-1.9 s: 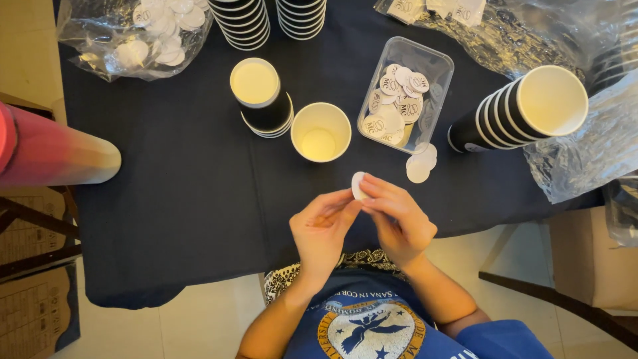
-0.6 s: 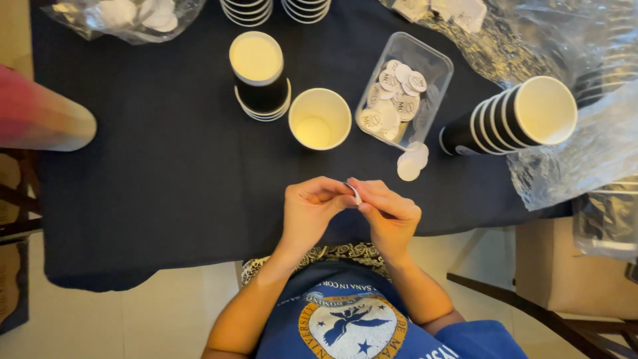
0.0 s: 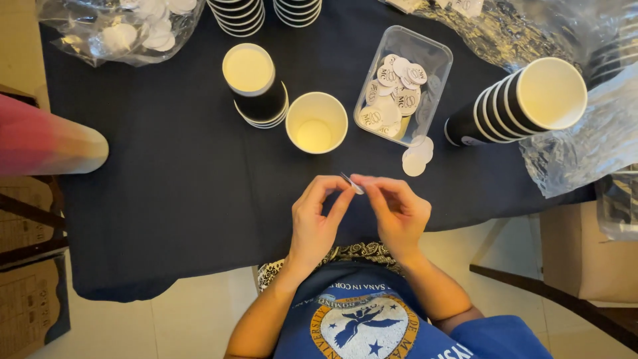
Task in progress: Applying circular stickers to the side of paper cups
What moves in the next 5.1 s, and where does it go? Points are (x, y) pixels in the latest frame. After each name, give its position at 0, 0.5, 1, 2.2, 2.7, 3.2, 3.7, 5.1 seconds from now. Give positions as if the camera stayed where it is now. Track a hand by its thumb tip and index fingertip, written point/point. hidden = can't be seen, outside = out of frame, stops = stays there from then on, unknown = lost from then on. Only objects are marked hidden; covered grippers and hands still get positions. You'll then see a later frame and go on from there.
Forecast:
black paper cup: (316, 124) (316, 124) (316, 124) (316, 124) (324, 162) (331, 172) (330, 174) (329, 151)
round white logo sticker: (352, 183) (352, 184) (355, 185) (373, 175) (375, 189) (361, 244) (364, 242) (334, 165)
round white sticker backing: hidden (360, 190) (404, 162) (421, 155) (421, 155) (421, 155) (421, 155) hidden
left hand: (353, 191)/(350, 189) (357, 194)/(356, 193) (341, 193)/(340, 191) (341, 166)/(273, 121) (348, 151)/(331, 133) (342, 204)/(329, 147) (333, 196)/(328, 158) (331, 141)/(319, 123)
right hand: (364, 184)/(363, 184) (362, 194)/(363, 196) (414, 164)/(419, 162) (385, 177)/(388, 175) (386, 188)/(389, 190) (373, 238)/(375, 234) (375, 240)/(376, 239) (347, 165)/(349, 163)

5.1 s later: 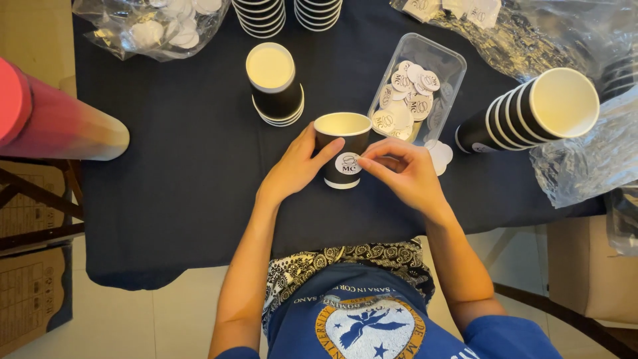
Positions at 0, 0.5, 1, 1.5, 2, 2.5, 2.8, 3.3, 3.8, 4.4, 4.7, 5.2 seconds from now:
black paper cup: (343, 150) (342, 149) (346, 147) (345, 164) (361, 166) (598, 100) (574, 97) stops
black paper cup: (273, 79) (273, 79) (273, 79) (273, 79) (273, 79) (273, 79) (291, 76) (376, 168) (371, 151) (342, 166) (349, 144) (349, 139)
stack of black paper cups: (278, 108) (278, 108) (278, 108) (278, 108) (278, 108) (278, 108) (288, 106) (341, 181) (280, 95) stops
round white logo sticker: (348, 164) (348, 162) (362, 153) (345, 178) (364, 185) (581, 104) hidden hidden hidden hidden hidden hidden
left hand: (346, 140)/(334, 123) (347, 139)/(333, 125) (349, 144)/(331, 128) (335, 153)/(338, 136) (360, 179)/(345, 136) (308, 119)/(225, 82) (310, 118)/(266, 85) (360, 210)/(332, 152) (308, 122)/(259, 89) (352, 209)/(332, 141) (349, 178)/(333, 119) (359, 172)/(331, 116)
right hand: (360, 164)/(362, 162) (359, 162)/(363, 159) (352, 152)/(376, 147) (349, 182)/(363, 127) (362, 175)/(384, 118) (580, 96)/(630, 98) (511, 140)/(575, 138) (368, 165)/(390, 128) (402, 169)/(406, 138) (386, 150)/(379, 144) (381, 122)/(390, 99) (390, 117)/(397, 108)

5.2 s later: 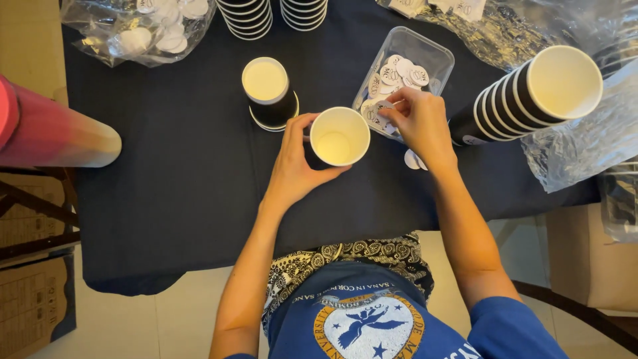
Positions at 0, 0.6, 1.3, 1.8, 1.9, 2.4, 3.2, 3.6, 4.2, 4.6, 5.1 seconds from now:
round white logo sticker: (384, 110) (382, 198) (355, 205) (347, 202) (351, 193) (352, 199) (349, 207) (352, 209) (352, 211) (354, 206) (358, 213)
left hand: (349, 171)/(319, 116) (349, 220)/(309, 158) (344, 211)/(349, 207) (337, 201)/(338, 189) (349, 207)/(345, 187) (350, 216)/(350, 210) (353, 215)/(352, 219) (352, 215)/(353, 218) (357, 220)/(350, 221) (357, 216)/(353, 215) (357, 221)/(360, 222)
right hand: (379, 115)/(386, 106) (385, 197)/(391, 203) (357, 206)/(365, 206) (350, 207)/(360, 198) (356, 203)/(365, 194) (345, 221)/(349, 205) (363, 221)/(355, 212) (365, 222)/(356, 214) (363, 227)/(356, 217) (361, 222)/(359, 213) (361, 224)/(365, 216)

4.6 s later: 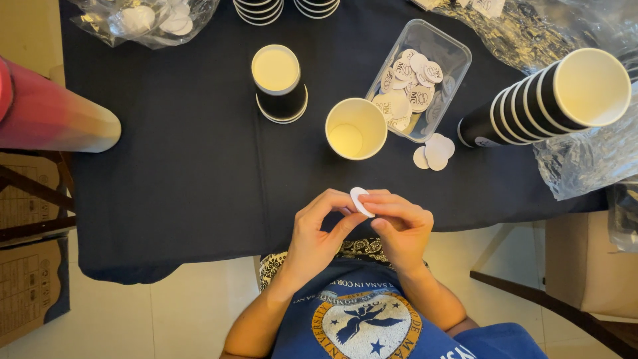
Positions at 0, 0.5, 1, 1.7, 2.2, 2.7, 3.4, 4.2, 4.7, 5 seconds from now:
black paper cup: (356, 130) (356, 130) (356, 130) (356, 130) (356, 130) (356, 130) (362, 167) (352, 160) (365, 214) (368, 215)
round white logo sticker: (362, 201) (365, 209) (383, 203) (366, 182) (358, 195) (403, 178) (418, 188) (375, 172) (401, 177) (398, 177)
round white sticker backing: hidden hidden (394, 195) (451, 126) stops
left hand: (366, 213)/(361, 211) (365, 217)/(369, 218) (371, 210)/(372, 210) (361, 195)/(353, 163) (368, 206)/(346, 159) (365, 170)/(311, 105) (361, 189)/(354, 138) (350, 162)/(339, 132) (340, 264)/(375, 187) (342, 264)/(370, 195)
right hand: (369, 219)/(366, 209) (367, 220)/(372, 212) (408, 186)/(406, 193) (369, 192)/(372, 188) (370, 200)/(369, 202) (411, 184)/(417, 184) (433, 196)/(438, 194) (389, 179)/(387, 182) (404, 188)/(416, 186) (404, 188)/(407, 181)

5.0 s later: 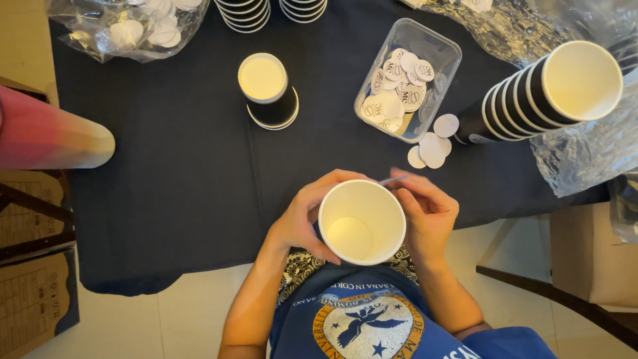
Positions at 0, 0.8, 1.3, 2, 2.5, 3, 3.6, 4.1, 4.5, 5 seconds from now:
black paper cup: (361, 221) (368, 240) (357, 220) (355, 200) (342, 168) (346, 180) (346, 182) (344, 182) (352, 186) (368, 186)
round white logo sticker: (393, 179) (393, 182) (433, 150) (406, 148) (412, 106) (353, 195) (353, 191) (354, 196) (363, 206) (373, 211)
left hand: (337, 271)/(364, 200) (347, 282)/(373, 208) (344, 253)/(355, 185) (344, 216)/(352, 172) (349, 198)/(332, 144) (341, 175)/(339, 153) (339, 175)/(341, 158) (346, 186)/(336, 156) (348, 200)/(341, 159) (359, 208)/(352, 152)
right hand: (400, 190)/(403, 183) (406, 185)/(415, 182) (413, 179)/(440, 160) (358, 211)/(400, 153) (379, 181)/(415, 124) (366, 200)/(367, 198) (367, 195)/(369, 193) (350, 201)/(381, 157) (344, 215)/(373, 148) (359, 214)/(393, 146)

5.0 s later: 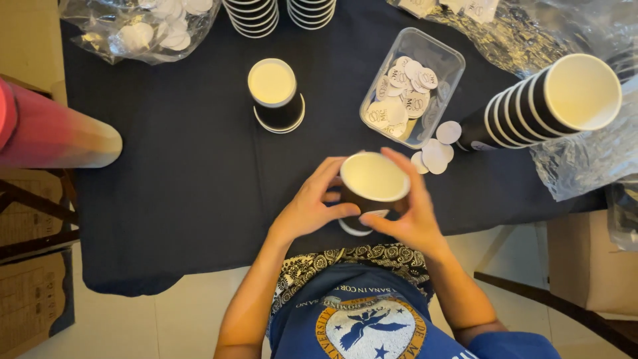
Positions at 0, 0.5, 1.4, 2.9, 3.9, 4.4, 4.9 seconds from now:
black paper cup: (372, 189) (618, 76) (591, 86) stops
stack of black paper cups: (276, 95) (276, 95) (370, 182) (377, 171) (372, 181) (381, 178) (341, 185)
black paper cup: hidden hidden (381, 181) (386, 168) (382, 178) (393, 175) (411, 189)
round white logo sticker: (376, 214) (575, 94) hidden hidden hidden hidden hidden
left hand: (362, 212)/(355, 156) (309, 126)/(231, 84) (376, 206)/(336, 154) (377, 205)/(349, 148) (376, 215)/(353, 166) (335, 188)/(342, 150) (319, 168)/(348, 158)
right hand: (362, 218)/(397, 151) (581, 77)/outside (346, 191)/(381, 150) (375, 167)/(395, 133) (362, 183)/(379, 149) (419, 188)/(414, 139) (425, 221)/(443, 167)

